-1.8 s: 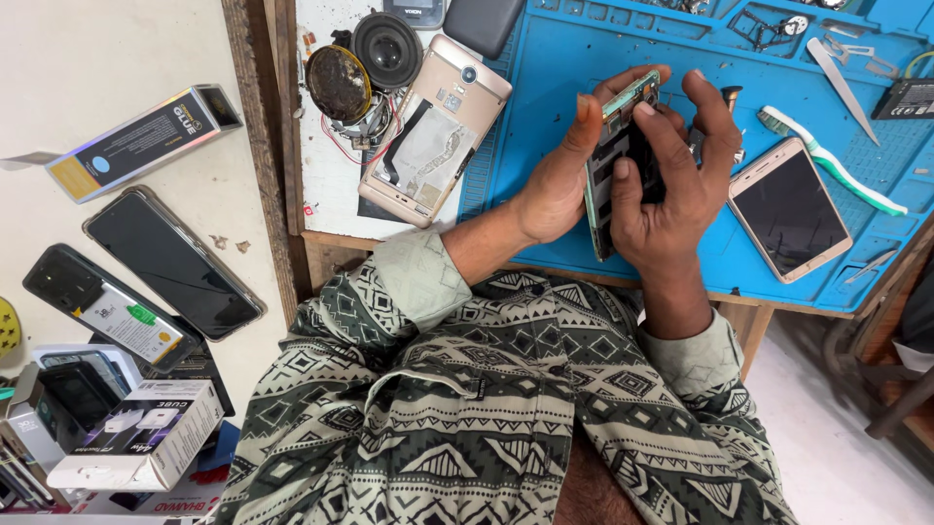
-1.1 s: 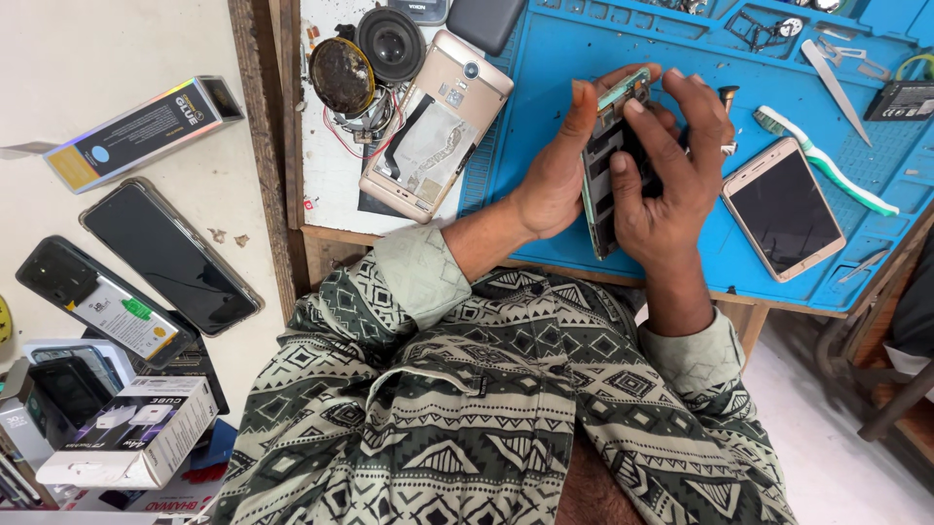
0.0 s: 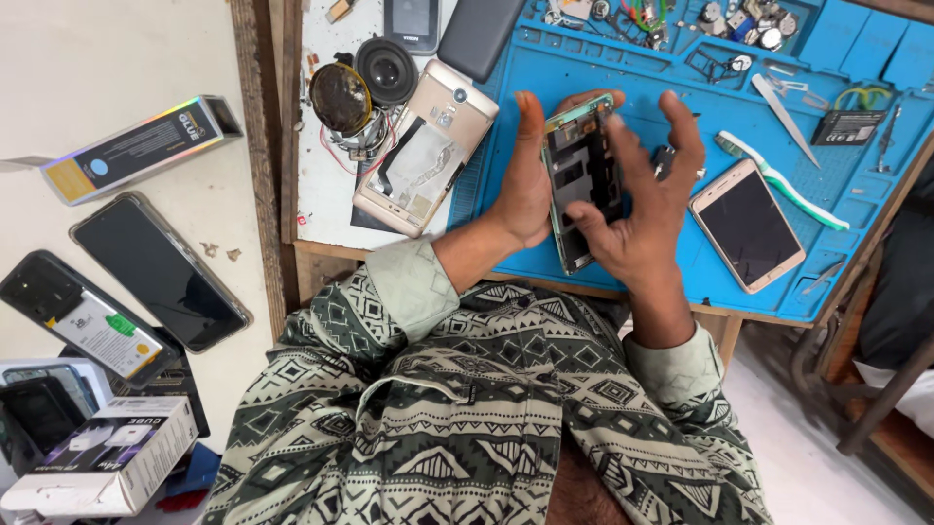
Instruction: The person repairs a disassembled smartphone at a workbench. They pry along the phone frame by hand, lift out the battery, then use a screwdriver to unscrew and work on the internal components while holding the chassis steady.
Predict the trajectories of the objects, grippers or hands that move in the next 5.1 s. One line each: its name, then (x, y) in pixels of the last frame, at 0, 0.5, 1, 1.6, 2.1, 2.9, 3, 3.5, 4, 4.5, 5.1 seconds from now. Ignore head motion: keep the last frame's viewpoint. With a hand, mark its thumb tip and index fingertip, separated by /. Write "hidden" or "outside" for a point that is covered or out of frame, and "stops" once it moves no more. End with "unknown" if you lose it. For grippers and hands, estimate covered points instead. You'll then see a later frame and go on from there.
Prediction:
disassembled smartphone with mint green frame: (584, 184) (586, 185) (586, 182) (584, 177) (588, 174) (612, 158) (609, 166) (609, 183) stops
left hand: (513, 96)/(620, 96) (510, 90)/(635, 108) (545, 96)/(632, 115) (530, 79)/(629, 101) (519, 67)/(637, 100) (634, 173)/(643, 83) (637, 183)/(636, 105) (627, 193)/(630, 129) (629, 201)/(630, 171) stops
right hand: (566, 206)/(615, 121) (559, 201)/(612, 128) (542, 214)/(576, 127) (552, 194)/(578, 115) (647, 159)/(681, 125) (643, 188)/(660, 162) (641, 199)/(659, 170) (659, 197)/(661, 188) (655, 191)/(656, 200) (658, 180)/(659, 189) (646, 183)/(657, 197)

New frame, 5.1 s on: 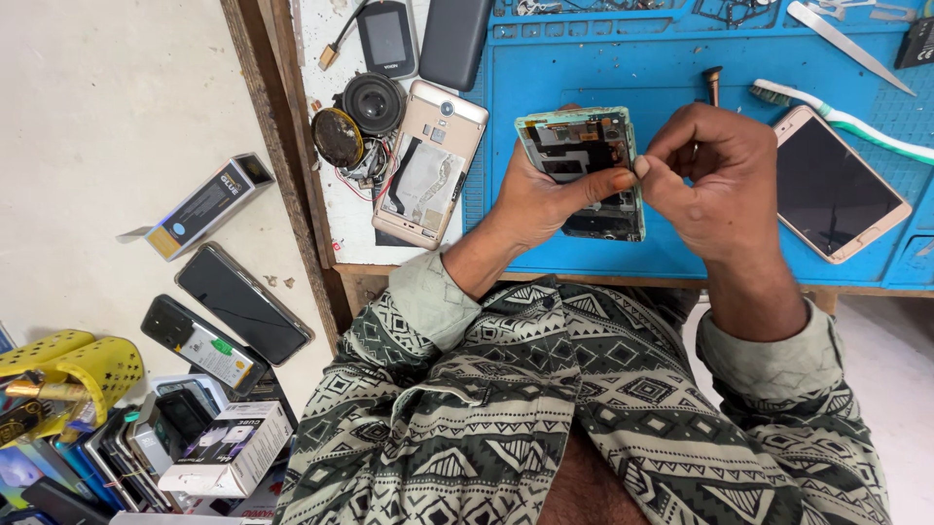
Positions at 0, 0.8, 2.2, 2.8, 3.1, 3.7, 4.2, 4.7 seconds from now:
disassembled smartphone with mint green frame: (588, 174) (583, 174) (576, 174) (573, 177) (565, 189) (564, 183) (559, 164) (567, 143)
left hand: (623, 182)/(613, 150) (594, 166)/(594, 143) (602, 176)/(597, 148) (597, 178)/(595, 147) (571, 181)/(567, 131) (576, 179)/(568, 145) (586, 167)/(582, 138) (592, 136)/(588, 115)
right hand: (636, 160)/(653, 174) (627, 163)/(629, 162) (628, 167)/(626, 167) (623, 175)/(624, 171) (614, 193)/(608, 182) (609, 198)/(609, 183) (612, 176)/(618, 168) (630, 144)/(626, 135)

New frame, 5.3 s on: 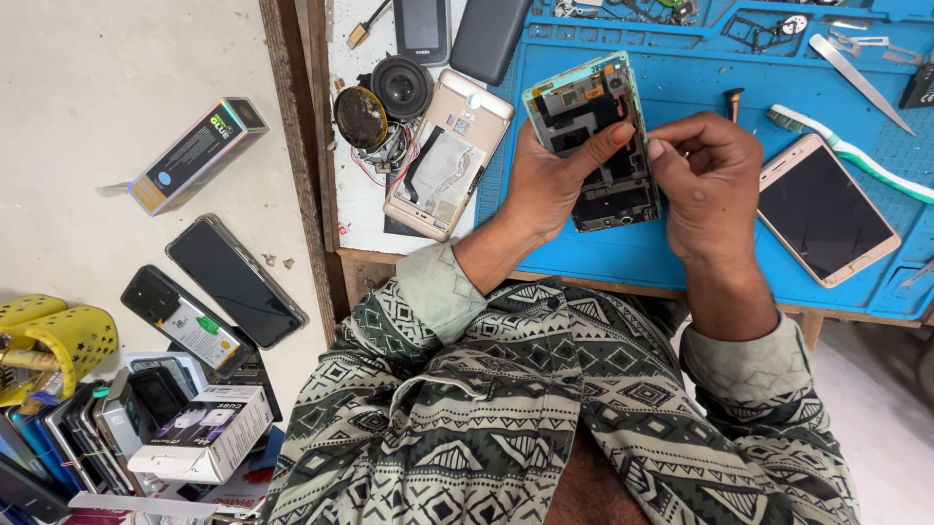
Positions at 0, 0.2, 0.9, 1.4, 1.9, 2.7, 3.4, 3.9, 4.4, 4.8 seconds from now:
disassembled smartphone with mint green frame: (595, 146) (593, 148) (623, 204) (648, 143) (590, 143) (610, 168) (617, 170) (619, 166) stops
left hand: (620, 136)/(620, 116) (614, 136)/(612, 116) (639, 162)/(675, 113) (601, 169)/(577, 39) (589, 129)/(566, 37) (630, 165)/(610, 70) (644, 176)/(620, 77) (643, 163)/(621, 70) (641, 153)/(619, 64) (642, 151)/(617, 66)
right hand: (650, 143)/(653, 142) (649, 147)/(649, 145) (641, 203)/(645, 208) (656, 162)/(682, 161) (610, 197)/(624, 173) (640, 176)/(638, 176) (647, 183)/(651, 183) (650, 180)/(652, 170) (647, 187)/(646, 175) (645, 188)/(644, 172)

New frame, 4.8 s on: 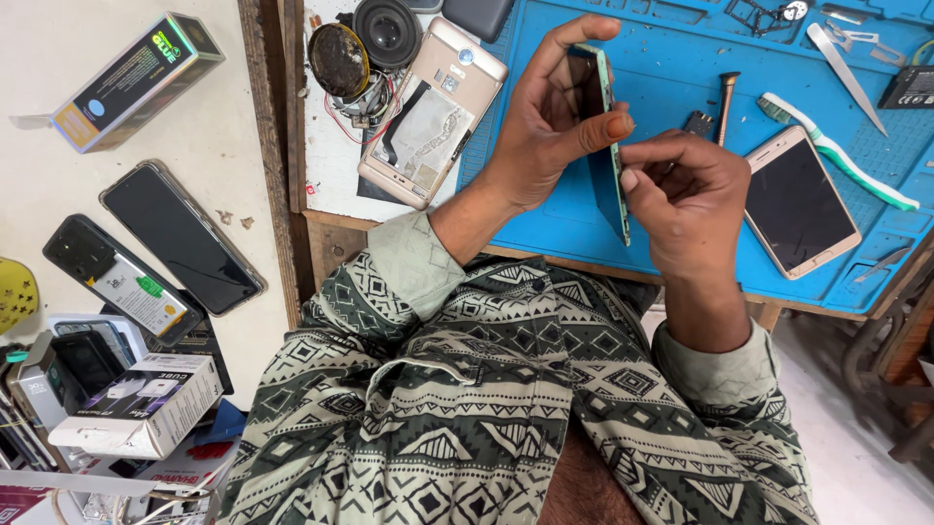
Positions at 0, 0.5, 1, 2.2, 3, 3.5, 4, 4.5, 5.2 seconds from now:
left hand: (628, 130)/(609, 38) (617, 126)/(600, 29) (618, 130)/(602, 36) (614, 121)/(595, 33) (628, 150)/(616, 46) (627, 140)/(609, 40) (612, 120)/(592, 33) (601, 114)/(580, 38) (604, 120)/(578, 29)
right hand: (625, 173)/(625, 156) (627, 169)/(624, 151) (619, 182)/(623, 158) (617, 182)/(621, 156) (623, 178)/(626, 171) (613, 195)/(638, 159) (604, 212)/(654, 154) (601, 233)/(639, 198) (632, 217)/(635, 211)

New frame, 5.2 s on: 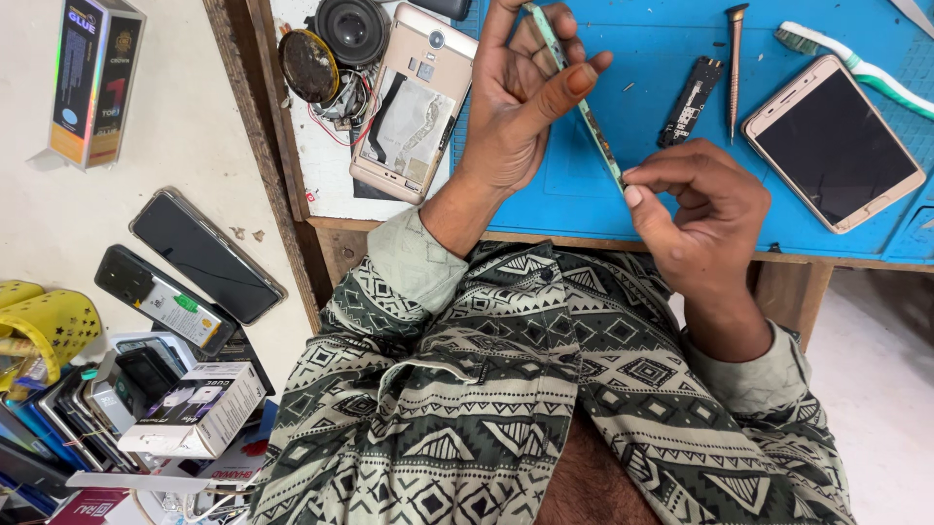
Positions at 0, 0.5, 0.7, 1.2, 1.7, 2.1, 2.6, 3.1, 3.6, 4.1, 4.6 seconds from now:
disassembled smartphone with mint green frame: (582, 105) (590, 104) (592, 105) (590, 107) (588, 110) (589, 110) (589, 115) (581, 114) (582, 122) (592, 122) (594, 125)
left hand: (585, 86)/outside (605, 103)/(566, 27) (607, 103)/(570, 16) (598, 98)/(556, 3) (596, 99)/(552, 3) (598, 101)/(556, 8) (597, 106)/(560, 16) (574, 92)/(549, 4) (568, 90)/(565, 14) (599, 112)/(578, 26) (602, 126)/(587, 33)
right hand: (633, 188)/(635, 182) (632, 184)/(646, 170) (635, 183)/(648, 181) (652, 184)/(657, 178) (636, 190)/(642, 179) (621, 195)/(637, 182) (633, 191)/(636, 180) (640, 182)/(635, 177) (620, 144)/(619, 132) (614, 141)/(620, 150) (620, 145)/(628, 154)

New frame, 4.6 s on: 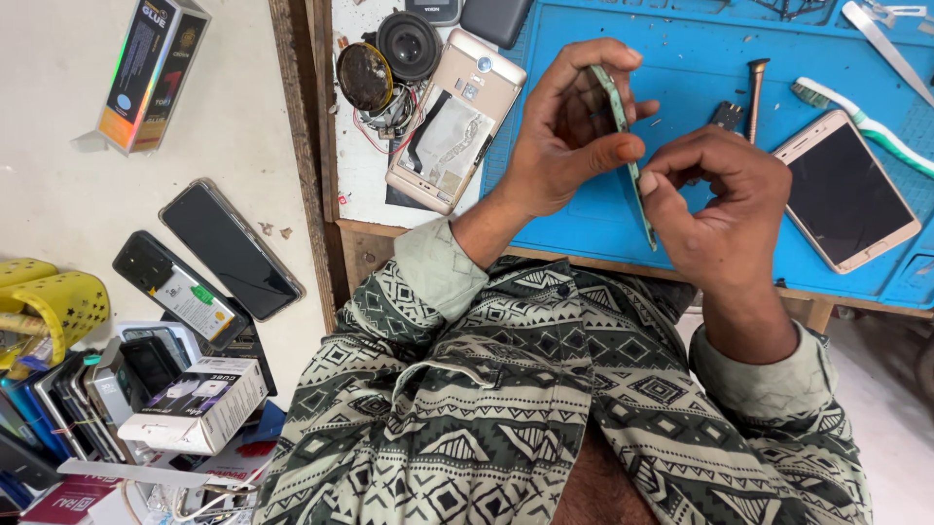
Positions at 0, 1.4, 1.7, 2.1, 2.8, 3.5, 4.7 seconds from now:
disassembled smartphone with mint green frame: (625, 155) (562, 141) (595, 117) (594, 119) (597, 133) stops
left hand: (634, 156)/(627, 72) (486, 37)/outside (487, 42)/(648, 20) (478, 45)/(647, 31) (542, 55)/(660, 36) (524, 52)/(660, 43) (555, 39)/(663, 44)
right hand: (646, 175)/(653, 184) (599, 208)/(618, 179) (630, 195)/(651, 179) (620, 199)/(644, 180) (547, 253)/(569, 171) (549, 240)/(577, 136) (550, 245)/(563, 195)

